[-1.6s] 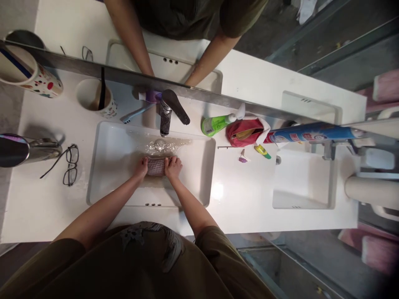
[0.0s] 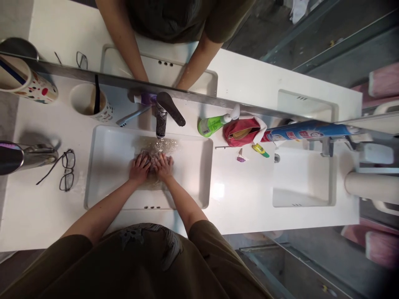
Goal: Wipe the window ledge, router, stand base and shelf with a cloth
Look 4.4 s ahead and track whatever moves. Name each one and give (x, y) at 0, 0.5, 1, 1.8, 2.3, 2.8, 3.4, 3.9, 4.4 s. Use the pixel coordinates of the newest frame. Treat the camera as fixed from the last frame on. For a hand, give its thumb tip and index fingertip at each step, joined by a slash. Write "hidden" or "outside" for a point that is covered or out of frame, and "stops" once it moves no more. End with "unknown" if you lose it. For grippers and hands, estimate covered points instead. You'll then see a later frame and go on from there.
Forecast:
small grey-brown cloth: (152, 164) (148, 168) (150, 170) (152, 168) (154, 171) (150, 172) (153, 176) (155, 177) (146, 180)
left hand: (148, 168)/(153, 162) (148, 158)/(154, 160) (153, 158)/(156, 161) (152, 159)/(156, 162) (148, 159)/(150, 163) (146, 160)/(151, 166) (155, 166)/(156, 168) unknown
right hand: (158, 162)/(159, 155) (144, 167)/(145, 168) (156, 163)/(155, 167) (136, 171)/(137, 173) (161, 165)/(163, 165) (149, 177)/(147, 174) (163, 166)/(156, 170) (139, 186)/(145, 184) unknown

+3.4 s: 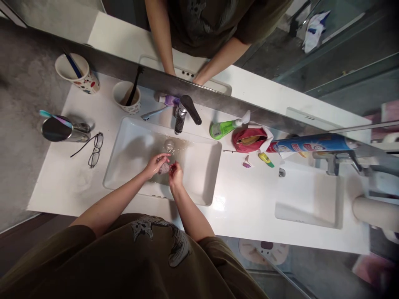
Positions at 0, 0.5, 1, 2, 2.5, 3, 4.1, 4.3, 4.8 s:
small grey-brown cloth: (165, 167) (166, 168) (158, 169) (118, 174) (134, 172) (138, 175) stops
right hand: (174, 160)/(167, 163) (152, 174)/(157, 173) unknown

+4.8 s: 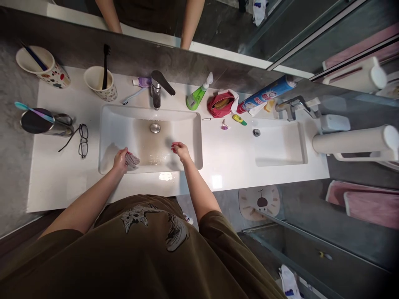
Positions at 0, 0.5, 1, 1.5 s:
small grey-brown cloth: (131, 159) (141, 146) (159, 122) (159, 118)
left hand: (128, 146)/(127, 152) (142, 136)/(140, 135) (158, 112)/(156, 114) (155, 108)/(155, 112)
right hand: (174, 146)/(171, 144) (171, 102)/(172, 99) (171, 94)/(170, 92) (160, 113)/(162, 112)

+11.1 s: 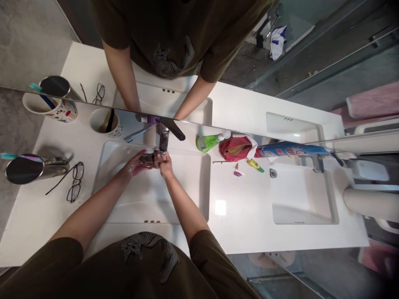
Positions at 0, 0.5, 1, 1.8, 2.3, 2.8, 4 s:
small grey-brown cloth: (152, 159) (157, 157) (159, 158) (131, 177) (132, 180) (138, 179) (156, 159)
left hand: (142, 151)/(141, 150) (160, 148)/(162, 154) (160, 151)/(159, 154) (140, 174)/(133, 171) (132, 163)/(129, 174) unknown
right hand: (155, 155)/(158, 154) (156, 153)/(158, 158) (164, 154)/(161, 158) (127, 178)/(127, 178) (126, 188)/(128, 183) (136, 187)/(136, 182) (164, 155)/(165, 152)

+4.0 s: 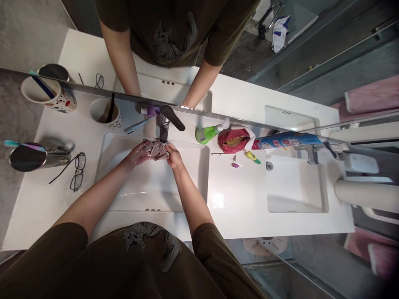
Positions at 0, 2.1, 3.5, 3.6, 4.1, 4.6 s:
small grey-brown cloth: (156, 150) (155, 152) (143, 178) (142, 178) (127, 182) (133, 178)
left hand: (150, 141)/(155, 144) (154, 140)/(156, 147) (146, 158)/(141, 171) (145, 161)/(140, 173) (135, 175)/(133, 175) (139, 179)/(140, 174)
right hand: (164, 147)/(165, 144) (181, 143)/(179, 130) (140, 185)/(142, 180) (138, 187)/(140, 179) (160, 170)/(158, 159) (155, 172)/(155, 156)

